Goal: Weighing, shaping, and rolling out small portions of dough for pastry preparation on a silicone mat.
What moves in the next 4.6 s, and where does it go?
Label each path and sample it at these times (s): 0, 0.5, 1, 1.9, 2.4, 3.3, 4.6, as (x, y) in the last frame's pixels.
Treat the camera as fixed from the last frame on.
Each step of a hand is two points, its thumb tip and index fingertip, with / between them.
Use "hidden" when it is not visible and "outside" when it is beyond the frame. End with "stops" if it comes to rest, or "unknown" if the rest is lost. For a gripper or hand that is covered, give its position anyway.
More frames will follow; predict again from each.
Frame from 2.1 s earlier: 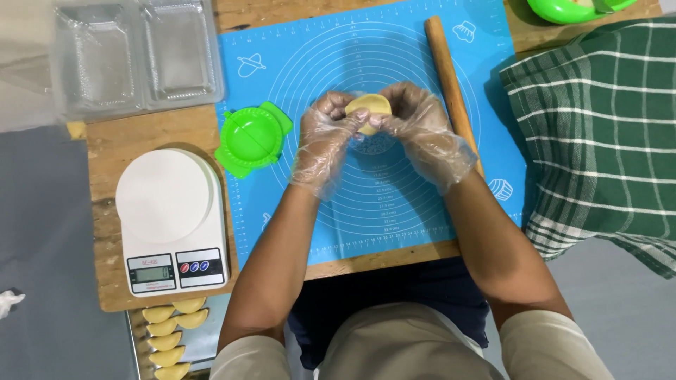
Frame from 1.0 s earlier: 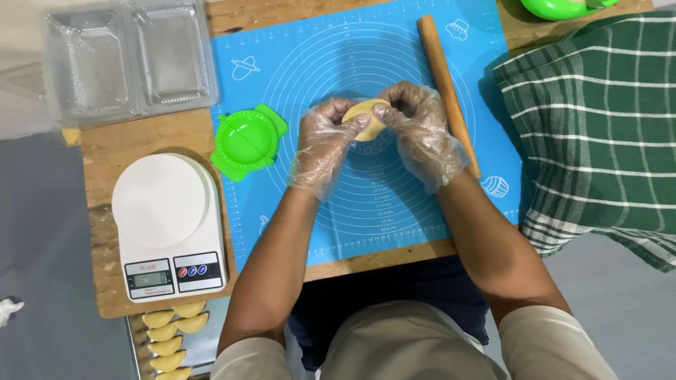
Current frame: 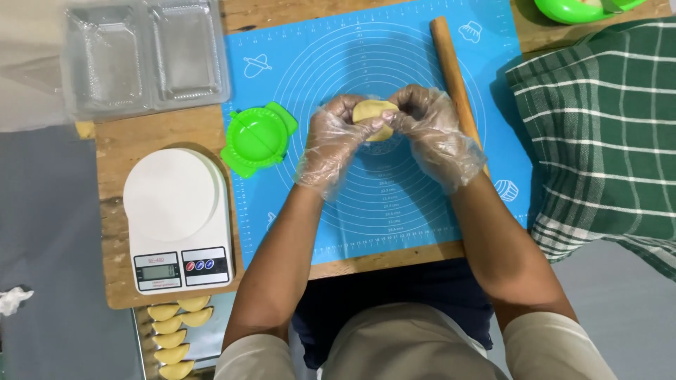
left hand: (386, 113)/(373, 104) (368, 107)/(356, 103) (377, 103)/(370, 95) (373, 102)/(373, 99) (379, 110)/(367, 92) (367, 103)/(369, 103) (369, 100)/(369, 99)

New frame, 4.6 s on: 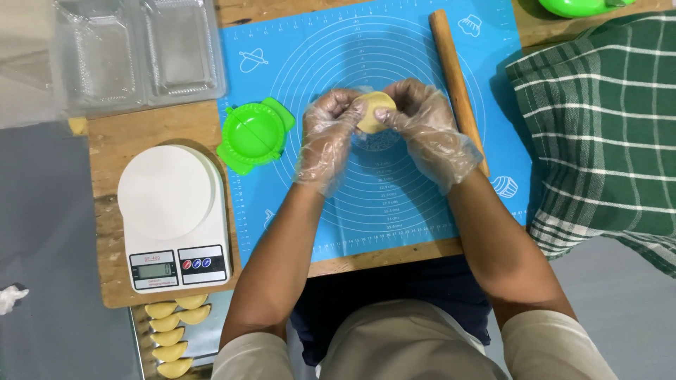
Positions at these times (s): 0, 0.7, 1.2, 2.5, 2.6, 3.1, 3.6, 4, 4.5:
left hand: (368, 97)/(368, 96) (370, 104)/(358, 89) (380, 103)/(371, 92) (369, 97)/(364, 86) (376, 102)/(371, 92) (372, 101)/(370, 93) (378, 101)/(377, 93) (363, 98)/(361, 93) (378, 104)/(375, 100)

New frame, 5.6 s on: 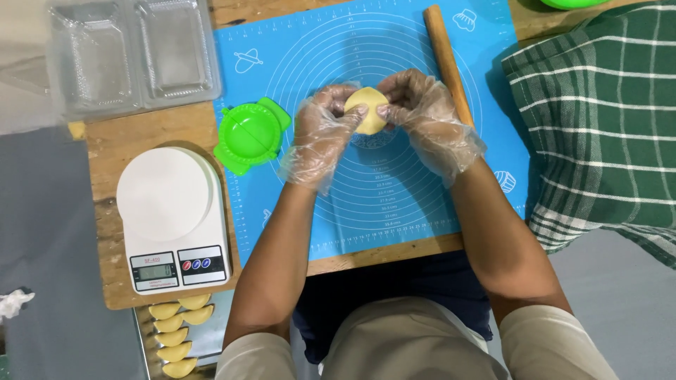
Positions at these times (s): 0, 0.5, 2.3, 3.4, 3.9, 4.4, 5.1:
pale yellow dough disc: (367, 110) (370, 121) stops
wooden rolling pin: (455, 89) (455, 89) (382, 133) (378, 117) (375, 95) (377, 87) (386, 120)
left hand: (363, 107)/(358, 92) (365, 116)/(350, 96) (338, 137)/(338, 111) (352, 102)/(330, 66) (343, 61)/(324, 30) (345, 103)/(331, 87) (349, 119)/(345, 96)
right hand: (376, 109)/(382, 93) (396, 96)/(396, 91) (397, 157)/(401, 104) (397, 97)/(400, 55) (391, 57)/(397, 25) (396, 35)/(403, 0) (405, 96)/(405, 61)

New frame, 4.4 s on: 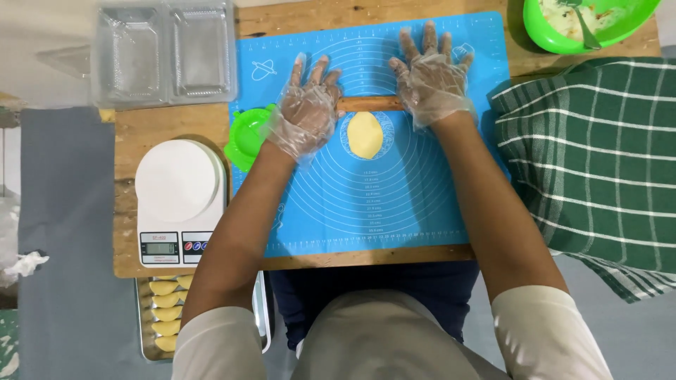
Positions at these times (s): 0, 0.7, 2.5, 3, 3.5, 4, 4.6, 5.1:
wooden rolling pin: (374, 103) (376, 131) (366, 117) (374, 108) (374, 123) (371, 145) (374, 164) (378, 132)
left hand: (346, 114)/(336, 97) (346, 129)/(345, 107) (262, 74)/(281, 45) (351, 103)/(335, 109) (349, 133)/(338, 110) (339, 151)/(337, 124) (343, 175)/(340, 150) (350, 125)/(344, 105)
right hand: (395, 59)/(405, 28) (397, 115)/(401, 82) (383, 79)/(395, 44) (395, 58)/(406, 29) (388, 84)/(398, 45) (385, 123)/(397, 85) (394, 171)/(403, 134) (401, 99)/(411, 65)

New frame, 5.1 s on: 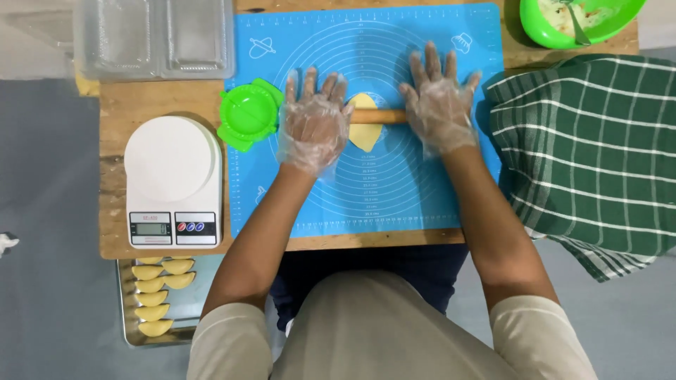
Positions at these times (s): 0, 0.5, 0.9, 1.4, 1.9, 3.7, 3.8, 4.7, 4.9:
wooden rolling pin: (378, 116) (379, 109) (382, 126) (385, 140) (382, 142) (380, 92) (382, 93) (381, 129) (382, 136)
left hand: (351, 108)/(345, 87) (357, 100)/(345, 66) (357, 128)/(357, 95) (350, 146)/(356, 123) (342, 151)/(333, 133) (337, 98)/(329, 100) (314, 82)/(335, 84) (352, 133)/(357, 114) (351, 142)/(357, 121)
right hand: (403, 84)/(414, 50) (390, 81)/(392, 44) (401, 120)/(406, 83) (404, 153)/(415, 114) (413, 145)/(415, 112) (402, 30)/outside (397, 34)/outside (402, 124)/(403, 87) (402, 142)/(410, 102)

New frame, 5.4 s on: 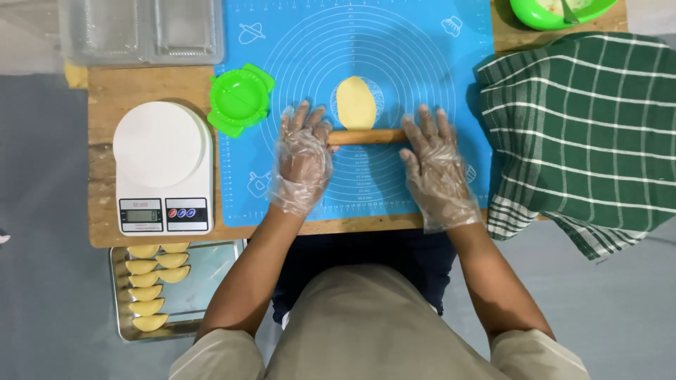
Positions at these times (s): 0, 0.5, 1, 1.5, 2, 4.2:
wooden rolling pin: (371, 136) (360, 103) (355, 82) (356, 66) (420, 36) (358, 81)
left hand: (342, 142)/(329, 125) (328, 88)/(304, 53) (318, 45)/(301, 13) (311, 29)/(320, 7) (359, 85)/(347, 68) (311, 71)/(308, 38)
right hand: (402, 150)/(407, 117) (376, 87)/(379, 47) (369, 43)/(379, 14) (381, 73)/(374, 50) (437, 63)/(442, 42) (398, 94)/(391, 73)

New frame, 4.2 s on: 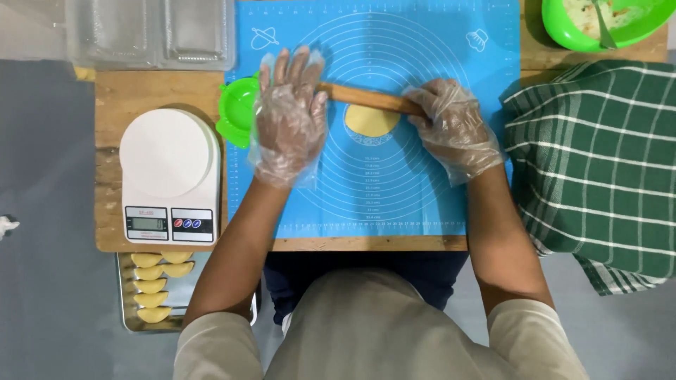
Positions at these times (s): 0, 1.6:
wooden rolling pin: (372, 99) (378, 117)
left hand: (323, 90)/(322, 54) (320, 86)/(326, 75)
right hand: (413, 113)/(407, 92) (415, 123)/(421, 89)

